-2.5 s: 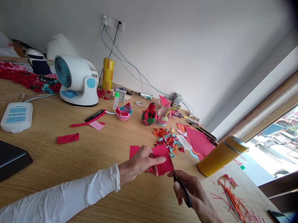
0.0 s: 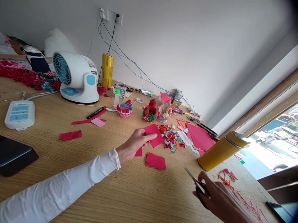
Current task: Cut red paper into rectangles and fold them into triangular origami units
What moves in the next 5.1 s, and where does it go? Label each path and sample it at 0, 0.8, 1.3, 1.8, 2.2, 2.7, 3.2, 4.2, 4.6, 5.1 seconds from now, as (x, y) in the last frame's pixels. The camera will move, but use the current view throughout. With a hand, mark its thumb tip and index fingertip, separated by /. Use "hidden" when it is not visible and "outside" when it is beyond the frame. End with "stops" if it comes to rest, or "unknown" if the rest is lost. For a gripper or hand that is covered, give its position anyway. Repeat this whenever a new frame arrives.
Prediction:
black-handled scissors: (198, 186) (208, 196) (211, 199) (211, 199) (211, 199) (211, 199) (211, 199) (209, 194) (195, 183) (186, 184)
red paper piece: (154, 135) (147, 131) (150, 134) (150, 134) (156, 147) (158, 148) (159, 151) (164, 154) (170, 163) (170, 167)
left hand: (161, 136)/(152, 141) (153, 131)/(151, 132) (155, 135)/(151, 136) (156, 134)/(151, 135) (164, 149)/(161, 150) (160, 149)/(159, 149) (157, 150)/(155, 157) (164, 148)/(160, 151) (171, 155)/(167, 160) (174, 159)/(167, 166)
right hand: (198, 190)/(200, 187) (205, 190)/(200, 185) (152, 163)/(151, 167) (176, 159)/(177, 163) (172, 145)/(170, 138) (164, 153)/(165, 153) (164, 152)/(164, 153) (214, 199)/(207, 191) (200, 187)/(192, 175) (183, 185)/(176, 186)

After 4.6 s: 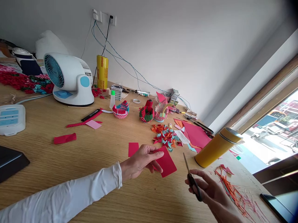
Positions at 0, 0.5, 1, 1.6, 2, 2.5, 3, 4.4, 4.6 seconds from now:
black-handled scissors: (191, 180) (181, 181) (180, 180) (180, 183) (181, 184) (182, 189) (188, 183) (200, 183) (200, 183)
red paper piece: (166, 162) (166, 166) (165, 166) (167, 171) (167, 172) (168, 176) (163, 161) (158, 147) (161, 151)
left hand: (167, 153)/(163, 158) (170, 157)/(164, 165) (169, 158)/(163, 164) (169, 162)/(166, 170) (170, 164)/(167, 172) (171, 167)/(164, 175) (166, 155)/(160, 160) (159, 142)/(155, 143) (159, 145)/(154, 149)
right hand: (196, 184)/(189, 173) (179, 183)/(172, 184) (177, 184)/(171, 182) (177, 185)/(168, 181) (175, 187)/(168, 181) (177, 189)/(169, 187) (183, 184)/(183, 182) (188, 166)/(186, 170) (167, 153)/(164, 155)

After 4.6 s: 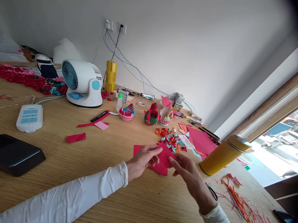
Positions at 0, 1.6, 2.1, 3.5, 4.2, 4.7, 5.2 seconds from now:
red paper piece: (166, 155) (156, 153) (160, 158) (162, 159) (164, 157) stops
left hand: (164, 149)/(160, 153) (155, 152)/(154, 155) (159, 157)/(157, 162) (159, 157)/(160, 158) (165, 158)/(166, 160) (167, 158)/(167, 161) (169, 160)/(168, 167)

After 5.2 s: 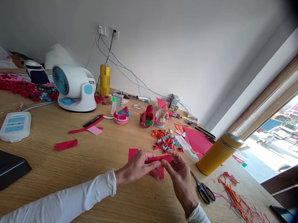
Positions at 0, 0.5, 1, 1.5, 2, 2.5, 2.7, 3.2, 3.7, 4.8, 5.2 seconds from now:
red paper piece: (160, 159) (161, 159) (161, 159) (167, 155) (153, 168) (151, 168) stops
left hand: (163, 163)/(163, 170) (163, 165)/(163, 172) (165, 164)/(163, 172) (157, 160)/(154, 167) (153, 162)/(157, 175) (151, 165)/(157, 174) (150, 164)/(157, 172) (148, 162)/(157, 167) stops
right hand: (162, 162)/(166, 152) (163, 161)/(166, 151) (172, 156)/(176, 147) (170, 155)/(171, 164) (156, 166)/(156, 171) (159, 162)/(156, 153) (157, 162)/(156, 153) (158, 162)/(156, 154) (157, 163)/(155, 154) (158, 161)/(158, 156) (158, 162)/(156, 161)

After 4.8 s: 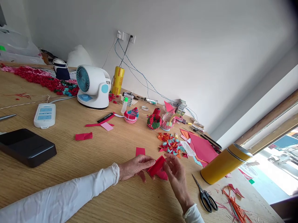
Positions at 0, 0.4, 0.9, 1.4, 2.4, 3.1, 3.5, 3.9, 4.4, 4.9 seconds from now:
red paper piece: (156, 166) (157, 166) (157, 165) (160, 161) (148, 158) (150, 155) (152, 160) (152, 162) stops
left hand: (156, 162)/(163, 166) (156, 162)/(163, 165) (156, 161)/(161, 166) (157, 167)/(161, 163) (156, 160)/(156, 151) (157, 160)/(156, 154) (159, 165)/(158, 157) (159, 169)/(159, 160) (159, 170)/(160, 162) (157, 172)/(159, 162)
right hand: (164, 161)/(165, 157) (165, 163)/(163, 162) (166, 164)/(163, 165) (169, 161)/(167, 161) (167, 161)/(166, 161) (155, 167)/(153, 169) (156, 167)/(155, 168) (155, 168)/(151, 166) (154, 168)/(150, 166) (154, 169)/(149, 165)

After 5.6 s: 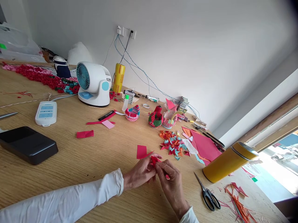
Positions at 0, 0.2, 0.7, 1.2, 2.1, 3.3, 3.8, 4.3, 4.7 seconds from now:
red paper piece: (155, 160) (155, 162) (154, 163) (150, 160) (143, 156) stops
folded red paper strip: hidden hidden (173, 157) (159, 170) stops
red paper rectangle: (142, 152) (142, 152) (142, 152) (144, 145) (147, 135) (171, 138) (171, 140) (172, 136) (172, 135)
left hand: (160, 170)/(161, 160) (163, 170)/(162, 161) (163, 168)/(161, 166) (160, 151)/(156, 150) (147, 135)/(146, 129) (164, 138)/(169, 139) (169, 136)/(167, 143) (169, 133)/(170, 138) (172, 139)/(171, 139)
right hand: (157, 166)/(151, 166) (158, 166)/(153, 166) (180, 157)/(177, 160) (173, 159)/(173, 164) (164, 151)/(162, 152) (175, 139)/(175, 140) (173, 141)/(173, 143) (174, 139)/(173, 138) (173, 140)/(173, 136)

